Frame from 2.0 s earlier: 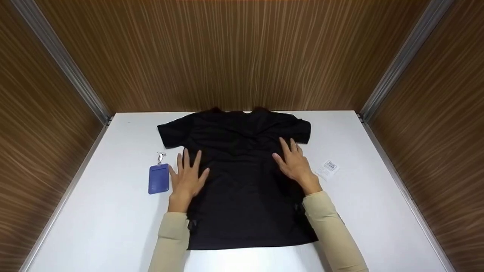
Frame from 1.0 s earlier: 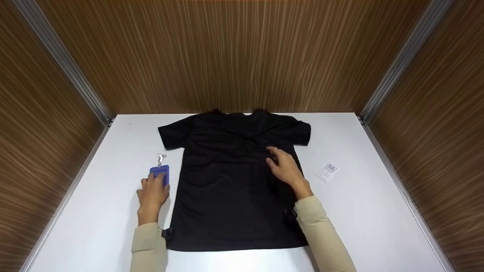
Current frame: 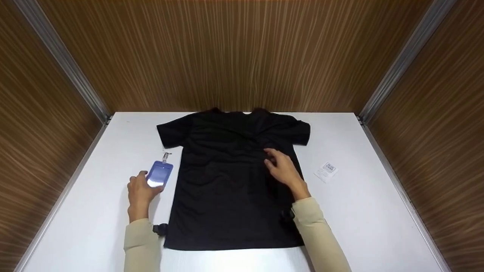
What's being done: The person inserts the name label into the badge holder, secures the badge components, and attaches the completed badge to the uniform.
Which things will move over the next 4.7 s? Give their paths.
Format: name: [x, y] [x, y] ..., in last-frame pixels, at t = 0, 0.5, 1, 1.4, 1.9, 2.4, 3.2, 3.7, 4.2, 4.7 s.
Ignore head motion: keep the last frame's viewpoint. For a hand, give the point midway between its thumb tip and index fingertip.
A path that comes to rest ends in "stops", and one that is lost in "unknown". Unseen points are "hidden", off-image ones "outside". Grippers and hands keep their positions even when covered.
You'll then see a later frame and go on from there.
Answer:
blue badge holder frame with clear window: [160, 175] [160, 171] [182, 153] [209, 153] [221, 157] [227, 159] stops
metal badge clip with clear strap: [166, 157] [173, 156] [203, 137] [236, 143] [249, 150] [252, 154] [254, 161] stops
left hand: [159, 178] [156, 169] [177, 152] [205, 148] [217, 151] [221, 153] stops
right hand: [269, 153] [269, 152] [267, 149] [266, 150] [264, 151] [261, 152] [260, 159] [261, 159] [264, 159] [260, 161]

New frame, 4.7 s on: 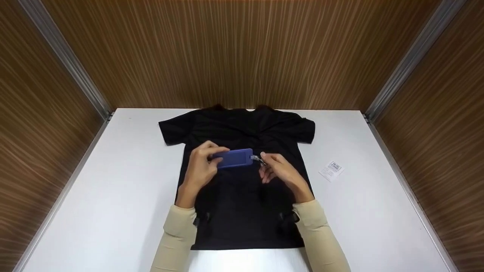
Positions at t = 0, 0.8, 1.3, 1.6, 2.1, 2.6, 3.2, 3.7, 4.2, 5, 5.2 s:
metal badge clip with clear strap: [259, 159] [258, 156] [255, 156] [254, 156] [254, 155] [252, 158] [248, 162] stops
left hand: [228, 152] [227, 153] [226, 153] [227, 155] [231, 156] [241, 154] [247, 158] stops
right hand: [264, 159] [267, 158] [261, 159] [260, 158] [260, 157] [257, 159] [253, 162] [253, 163] [252, 164] stops

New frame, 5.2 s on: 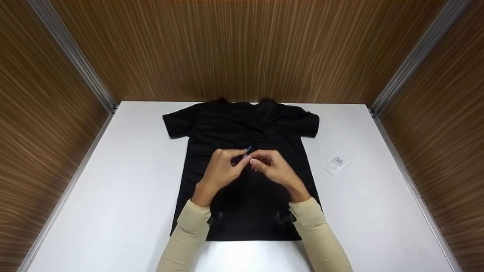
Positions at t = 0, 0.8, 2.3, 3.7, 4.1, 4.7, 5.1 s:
blue badge holder frame with clear window: [246, 153] [247, 151] [245, 151] [244, 159] [245, 159] [245, 161] [244, 163]
left hand: [253, 152] [252, 152] [252, 153] [245, 148] [248, 143] [250, 159] [251, 162]

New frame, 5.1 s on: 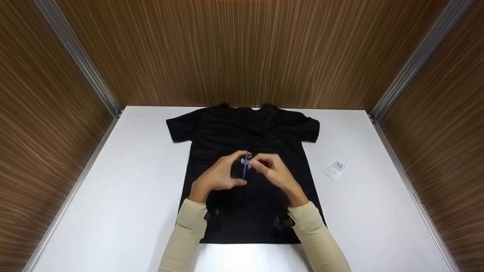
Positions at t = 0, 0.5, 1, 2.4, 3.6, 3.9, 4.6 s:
blue badge holder frame with clear window: [245, 167] [239, 163] [236, 162] [234, 161] [234, 162] [234, 162] [238, 164]
metal badge clip with clear strap: [247, 162] [253, 160] [253, 161] [272, 153] [275, 153] [276, 153] hidden
left hand: [253, 166] [247, 161] [244, 161] [241, 161] [241, 161] [241, 161] [245, 163]
right hand: [255, 163] [258, 160] [259, 161] [280, 152] [284, 151] [283, 148] [267, 154]

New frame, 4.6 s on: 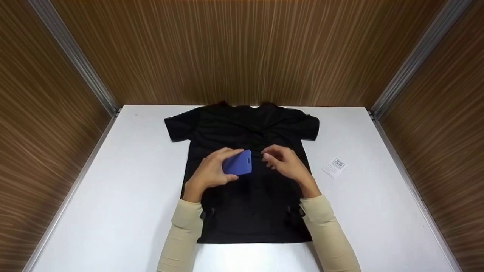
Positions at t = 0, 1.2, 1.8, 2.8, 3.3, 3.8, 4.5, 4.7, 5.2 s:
blue badge holder frame with clear window: [237, 163] [241, 165] [243, 167] stops
solid blue badge holder back cover: [237, 163] [242, 165] [244, 167] [246, 169] stops
right hand: [267, 153] [256, 158] [256, 160] [261, 164] [261, 164] [262, 161] stops

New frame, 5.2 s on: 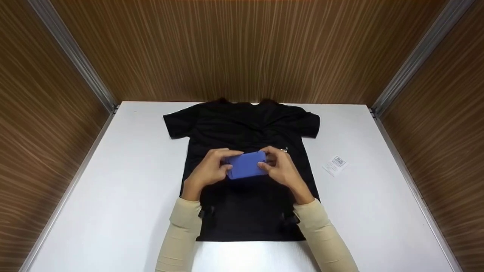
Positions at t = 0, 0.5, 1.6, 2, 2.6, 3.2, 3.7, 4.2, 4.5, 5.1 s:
blue badge holder frame with clear window: [245, 165] [246, 167] [243, 165] [241, 165] [240, 165] [238, 164] stops
solid blue badge holder back cover: [248, 165] [250, 166] [254, 163] [256, 162] [260, 162] [265, 161] [269, 160] [271, 161] [272, 162] [271, 168]
left hand: [241, 158] [243, 160] [242, 158] [240, 157] [238, 157] [235, 156] [231, 155] stops
right hand: [262, 158] [263, 159] [267, 157] [269, 156] [273, 155] [277, 155] [281, 154] [283, 155] [282, 156] [280, 160]

